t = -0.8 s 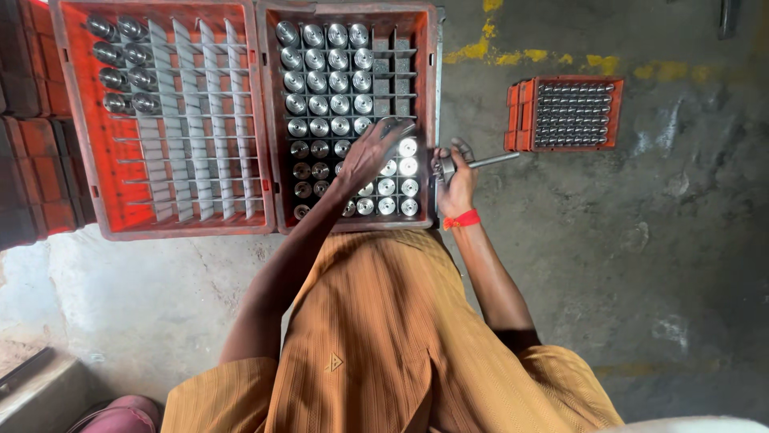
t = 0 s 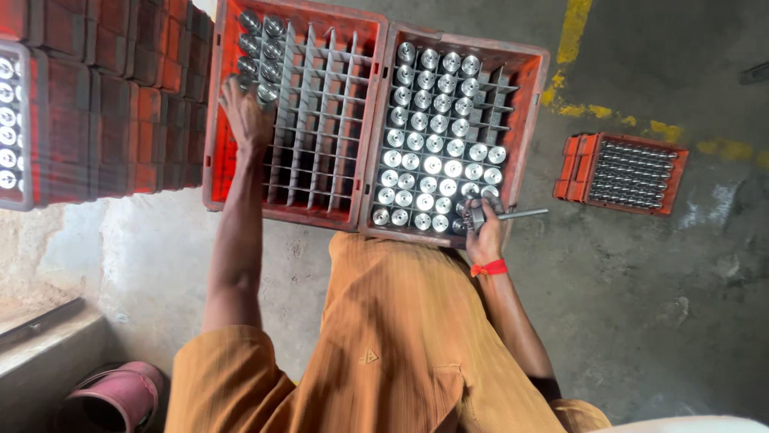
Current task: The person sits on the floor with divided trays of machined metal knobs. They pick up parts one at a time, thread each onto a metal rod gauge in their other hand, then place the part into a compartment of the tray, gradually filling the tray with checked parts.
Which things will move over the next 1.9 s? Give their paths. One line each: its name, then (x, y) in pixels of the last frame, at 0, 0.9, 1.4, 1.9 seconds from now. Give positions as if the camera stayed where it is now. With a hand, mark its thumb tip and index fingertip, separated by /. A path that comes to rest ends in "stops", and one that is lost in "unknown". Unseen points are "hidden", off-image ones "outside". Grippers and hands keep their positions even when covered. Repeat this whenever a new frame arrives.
metal rod gauge: (502, 216) (478, 209) (549, 207) (526, 226)
machined metal knob: (267, 93) (401, 121) (467, 135) (479, 132)
left hand: (280, 93)/(257, 76) (450, 246)/(444, 232) (467, 143)/(474, 121) (266, 103)/(264, 83)
right hand: (484, 198)/(485, 193) (456, 197)/(454, 192) (530, 186)/(533, 179) (509, 207)/(511, 198)

